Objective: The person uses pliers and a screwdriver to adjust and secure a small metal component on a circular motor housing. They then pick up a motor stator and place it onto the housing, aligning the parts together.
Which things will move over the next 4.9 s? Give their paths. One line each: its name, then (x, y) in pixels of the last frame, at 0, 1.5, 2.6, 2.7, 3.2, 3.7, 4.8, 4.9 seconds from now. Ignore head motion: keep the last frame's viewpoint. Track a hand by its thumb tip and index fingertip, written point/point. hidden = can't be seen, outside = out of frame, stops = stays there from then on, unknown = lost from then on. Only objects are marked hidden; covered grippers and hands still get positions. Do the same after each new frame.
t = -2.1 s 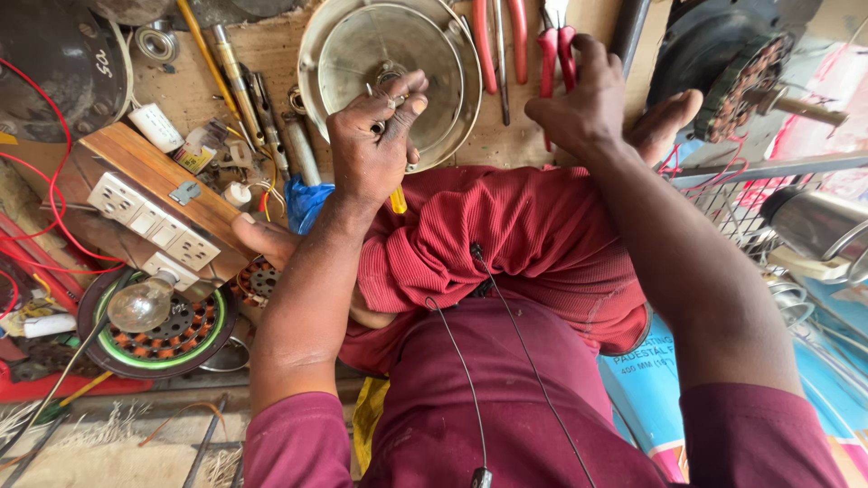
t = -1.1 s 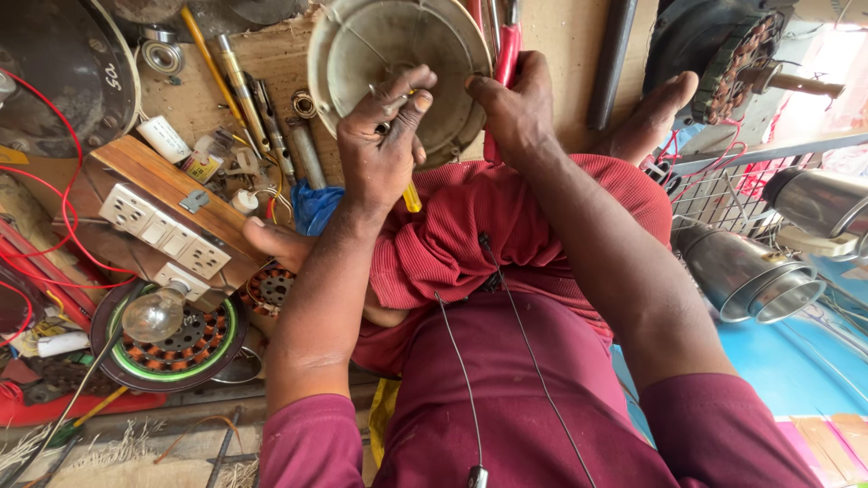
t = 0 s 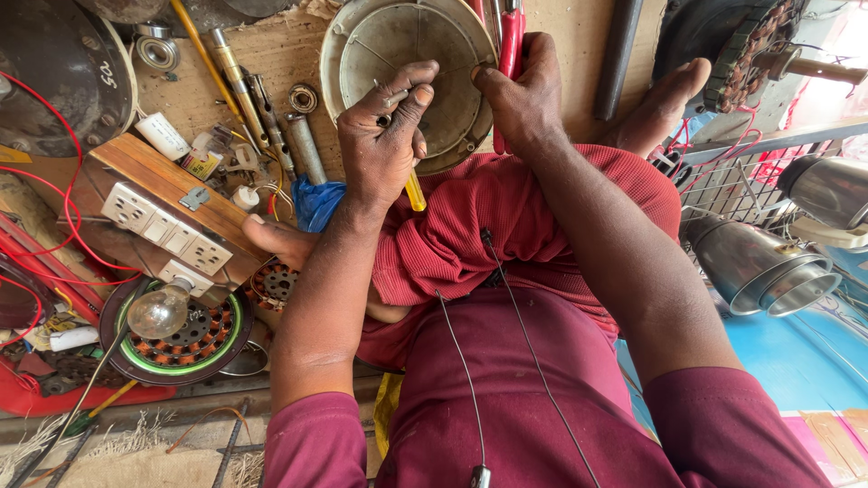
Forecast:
cream circular motor housing with shaft: (408, 84) (389, 122) (370, 118) (372, 122) (388, 145) (401, 162) stops
red-handled combination pliers: (511, 43) (476, 205) (493, 86) (440, 89) (419, 73) (458, 72) (438, 87) (431, 87)
yellow-handled screwdriver: (415, 192) (420, 226) (390, 225) (390, 230) (389, 228) (392, 237) stops
left hand: (425, 95)/(425, 70) (442, 126)/(435, 102) (410, 130)/(408, 106) (406, 130)/(412, 109) (406, 130)/(411, 113) (431, 149)/(427, 119) (438, 150)/(439, 135) (433, 148)/(436, 134)
right hand: (479, 72)/(510, 50) (515, 260)/(462, 216) (471, 180)/(460, 127) (432, 182)/(414, 116) (400, 153)/(380, 96) (431, 143)/(444, 123) (417, 151)/(425, 135) (415, 153)/(423, 135)

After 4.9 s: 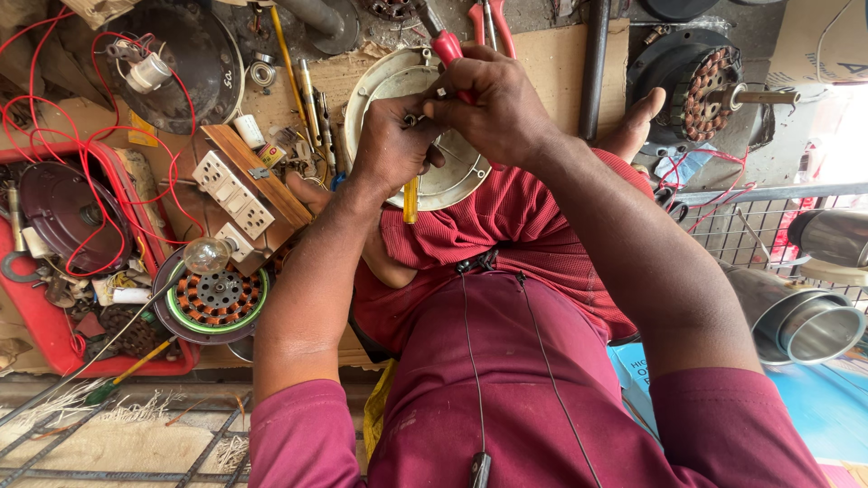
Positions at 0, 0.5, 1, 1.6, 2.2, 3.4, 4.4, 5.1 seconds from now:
cream circular motor housing with shaft: (418, 129) (415, 115) (409, 100) (396, 89) (405, 82) (409, 65) (415, 61) (429, 86)
red-handled combination pliers: (448, 50) (470, 63) (523, 33) (549, 48) (543, 39) stops
yellow-handled screwdriver: (410, 198) (410, 196) (413, 192) (422, 161) (429, 166) hidden hidden hidden
thin metal screwdriver with amber grip: hidden hidden hidden hidden (416, 63) (443, 42) hidden hidden
left hand: (447, 118)/(451, 112) (445, 108)/(449, 97) (440, 94)/(447, 83) (425, 80)/(428, 71) (440, 89)/(439, 73) (417, 95)/(408, 58) (439, 87)/(428, 49) (362, 79)/(368, 78)
right hand: (432, 110)/(440, 98) (488, 132)/(469, 30) (511, 111)/(501, 38) (527, 93)/(533, 53) (423, 79)/(417, 59) (455, 51)/(452, 38) (447, 92)/(426, 76) (578, 100)/(585, 87)

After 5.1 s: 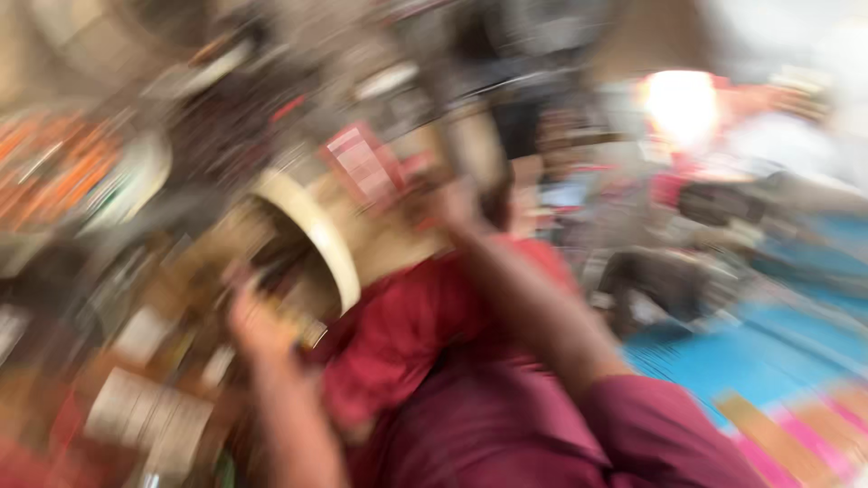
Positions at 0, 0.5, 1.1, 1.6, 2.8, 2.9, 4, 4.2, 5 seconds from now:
cream circular motor housing with shaft: (296, 251) (288, 278) (282, 249) (270, 242) (263, 280) (285, 265) (260, 254) (266, 271) (269, 290)
red-handled combination pliers: (379, 176) (379, 176) (391, 179) (398, 166) (371, 225) (333, 219) (333, 197) (325, 190) (335, 256)
yellow-handled screwdriver: hidden (271, 370) (296, 335) (314, 309) (308, 346) (315, 339) (291, 324) (297, 339) (306, 338)
left hand: (226, 280)/(232, 270) (204, 306)/(229, 298) (305, 252)/(295, 248) (269, 244)/(284, 240) (265, 242)/(291, 274) (269, 245)/(289, 271) (268, 246)/(284, 276) (264, 244)/(284, 273) (274, 241)/(289, 269)
right hand: (432, 191)/(434, 177) (410, 181)/(412, 166) (403, 181)/(412, 156) (419, 199)/(430, 162) (428, 244)/(394, 196) (421, 235)/(378, 183) (412, 232)/(373, 180) (395, 222)/(399, 198) (401, 264)/(357, 222)

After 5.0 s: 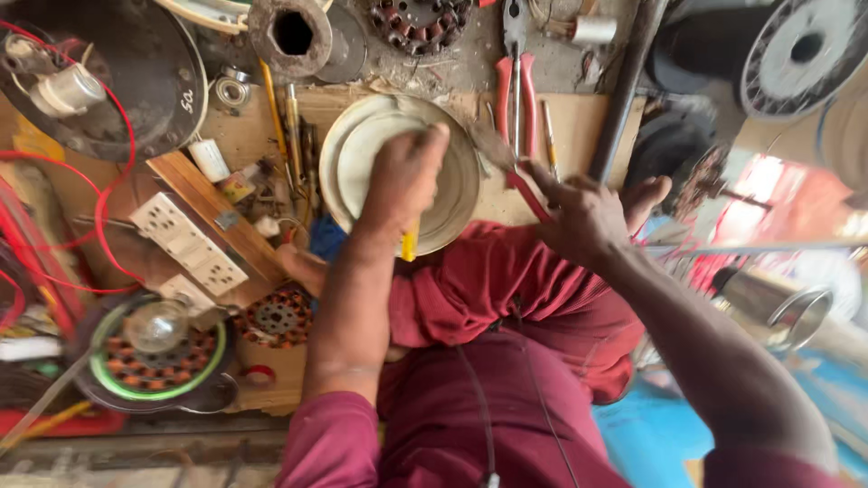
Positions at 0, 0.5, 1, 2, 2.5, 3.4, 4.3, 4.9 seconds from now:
cream circular motor housing with shaft: (399, 175) (417, 144) (413, 143) (426, 167) (426, 152) (437, 162) (406, 169) (364, 146)
red-handled combination pliers: (517, 179) (588, 159) (729, 143) (564, 139) (574, 139) (584, 159) (557, 154) (566, 133)
yellow-handled screwdriver: (408, 243) (401, 221) (401, 221) (413, 239) (412, 229) (412, 220) (415, 220) (383, 221)
left hand: (436, 128)/(430, 166) (415, 112)/(411, 149) (421, 114)/(415, 149) (433, 127)/(431, 160) (442, 129)/(440, 164) (394, 103)/(391, 135) (405, 106)/(405, 140) (380, 87)/(387, 127)
right hand: (534, 223)/(522, 157) (543, 190)/(573, 158) (590, 162)/(632, 150) (589, 209)/(592, 138) (567, 222)/(576, 149) (570, 225)/(598, 159) (562, 224)/(570, 148) (568, 221)/(572, 153)

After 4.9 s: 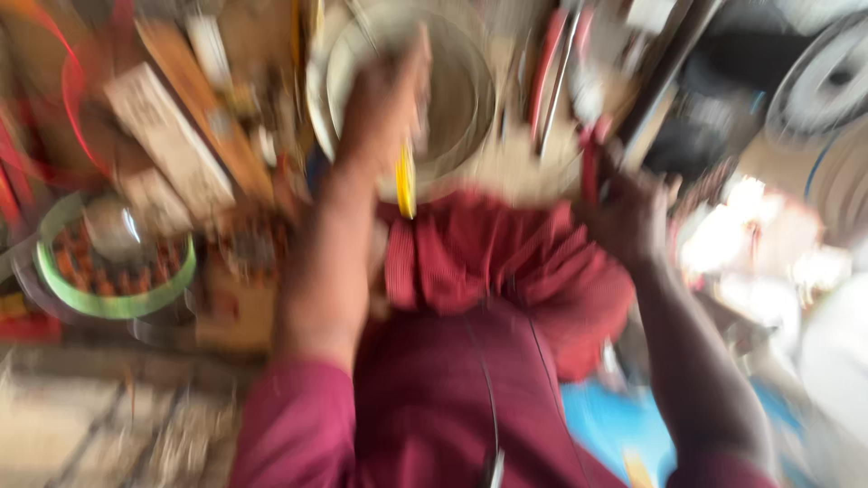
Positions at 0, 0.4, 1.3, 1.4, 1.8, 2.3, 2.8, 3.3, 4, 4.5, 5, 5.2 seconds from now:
cream circular motor housing with shaft: (403, 98) (433, 100) (453, 148) (454, 133) (431, 127) (419, 124) (443, 117) (441, 127) (450, 192) stops
red-handled combination pliers: (591, 133) (661, 180) (604, 139) (627, 107) (579, 163) (550, 150) (785, 203) (577, 127) (569, 116) (571, 113) stops
yellow-handled screwdriver: (406, 180) (431, 191) (439, 220) (437, 204) (416, 196) (438, 214) (425, 204) (421, 200) (432, 189) (428, 192) stops
left hand: (434, 39)/(431, 84) (455, 63)/(447, 101) (473, 80)/(465, 121) (471, 79)/(464, 119) (473, 94)/(465, 129) (481, 81)/(469, 125) (454, 91)/(444, 125) (437, 82)/(430, 114) (441, 115)/(443, 123) (444, 110)/(443, 123) (450, 110)/(449, 125) (452, 106)/(452, 125)
right hand: (574, 220)/(594, 154) (562, 192)/(587, 120) (606, 182)/(633, 126) (622, 172)/(648, 120) (584, 191)/(599, 120) (598, 212)/(609, 174) (593, 196)/(610, 155) (567, 196)/(604, 130) (541, 168)/(572, 140) (542, 166)/(578, 137) stops

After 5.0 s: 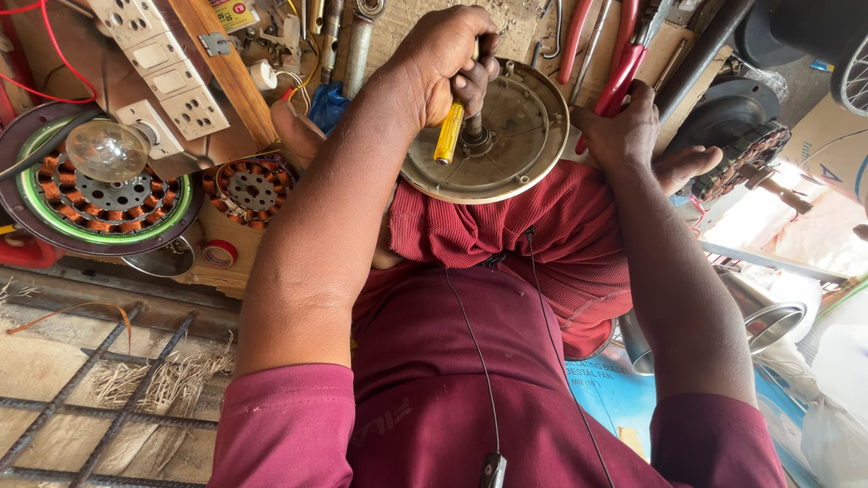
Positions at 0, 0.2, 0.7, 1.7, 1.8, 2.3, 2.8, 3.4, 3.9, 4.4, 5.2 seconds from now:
cream circular motor housing with shaft: (483, 130) (483, 129) (485, 128) (482, 76) (476, 48) (511, 43) (506, 43) (486, 29) (491, 28) (486, 25) (498, 19)
red-handled combination pliers: (632, 57) (633, 55) (637, 53) (635, 77) stops
yellow-handled screwdriver: (449, 133) (449, 130) (448, 141) (452, 147) (461, 144) (494, 138) (481, 131) hidden hidden hidden hidden
thin metal screwdriver with amber grip: (667, 68) (667, 68) (667, 68) (667, 68) (667, 68) (667, 68) (667, 68) (700, 95) (548, 34) (526, 31) (519, 36)
left hand: (492, 29)/(488, 48) (494, 25)/(491, 48) (478, 33)/(476, 55) (496, 10)/(479, 51) (495, 2)/(482, 48) (548, 24)/(542, 31) (510, 97)/(503, 20) (488, 71)/(481, 14) (478, 86)/(477, 14) (477, 84)/(473, 8) (493, 71)/(496, 1)
right hand: (577, 115)/(629, 88) (577, 114)/(633, 85) (578, 114)/(636, 84) (637, 109)/(659, 102) (653, 119)/(661, 116) (657, 121)/(661, 125) (648, 120)/(644, 126) (689, 100)/(722, 85) (561, 42)/(567, 21) (544, 36)/(550, 17) (532, 33)/(539, 14)

